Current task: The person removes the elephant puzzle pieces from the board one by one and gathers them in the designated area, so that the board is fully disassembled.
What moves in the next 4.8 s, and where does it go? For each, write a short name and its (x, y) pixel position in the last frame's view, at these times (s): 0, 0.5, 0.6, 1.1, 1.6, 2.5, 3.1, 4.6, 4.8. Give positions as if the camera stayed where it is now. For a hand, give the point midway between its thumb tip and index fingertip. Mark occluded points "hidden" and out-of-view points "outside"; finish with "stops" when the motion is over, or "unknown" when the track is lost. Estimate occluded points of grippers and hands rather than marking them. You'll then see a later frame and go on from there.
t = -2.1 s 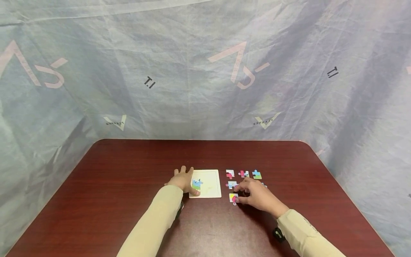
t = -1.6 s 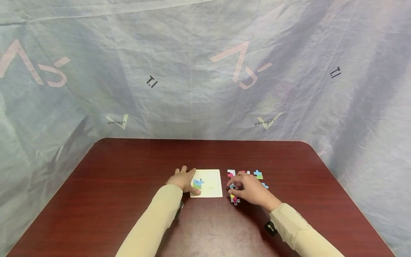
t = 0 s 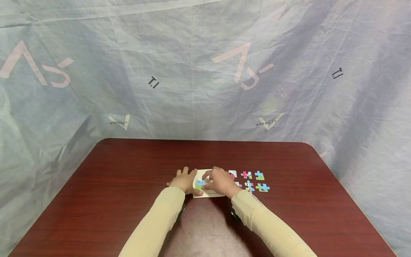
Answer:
blue and green puzzle piece: (200, 183) (200, 183) (200, 184) (200, 183) (200, 183) (200, 182) (207, 183) (212, 182) (212, 184)
right hand: (205, 184) (205, 185) (204, 185) (204, 184) (206, 183) (206, 181) (211, 183) (215, 185) (216, 186)

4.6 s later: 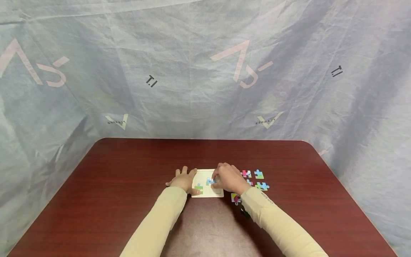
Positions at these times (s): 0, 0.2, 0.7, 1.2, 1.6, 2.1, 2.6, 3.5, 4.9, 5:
blue and green puzzle piece: (211, 181) (211, 183) (216, 181) (223, 180) (231, 183) (242, 186) (249, 193) (251, 199) stops
right hand: (214, 185) (215, 185) (219, 183) (226, 182) (235, 185) (244, 188) (252, 195) (254, 201) (220, 188) (217, 188)

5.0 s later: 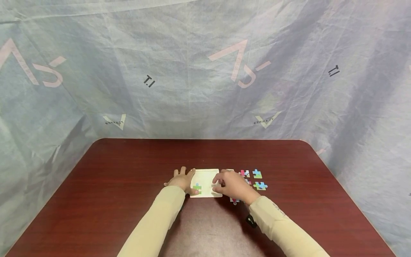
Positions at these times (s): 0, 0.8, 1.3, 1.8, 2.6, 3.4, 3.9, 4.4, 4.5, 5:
green corner puzzle piece: (197, 188) (198, 188) (199, 188) (203, 186) (204, 187) (217, 183) (232, 181) (243, 183) (245, 184) (254, 189)
right hand: (216, 188) (203, 190) (203, 189) (209, 187) (208, 189) (222, 185) (236, 184) (247, 185) (250, 187) (258, 191)

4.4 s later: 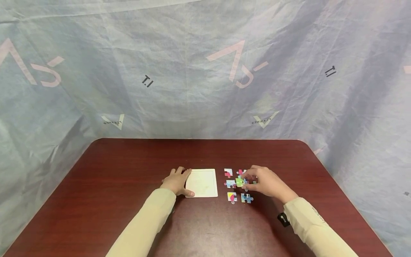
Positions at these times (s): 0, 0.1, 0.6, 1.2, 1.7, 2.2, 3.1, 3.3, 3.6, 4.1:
green corner puzzle piece: (240, 182) (243, 184) (252, 188) (259, 197) (261, 198) (261, 198) (261, 198) (261, 198) (261, 198) hidden
left hand: (194, 182) (194, 182) (194, 182) (194, 182) (194, 182) (194, 182) (196, 180) (196, 174) (197, 158) (198, 152)
right hand: (245, 185) (247, 186) (256, 190) (263, 199) (264, 200) (265, 201) (256, 179) (252, 170) (242, 159) (226, 154)

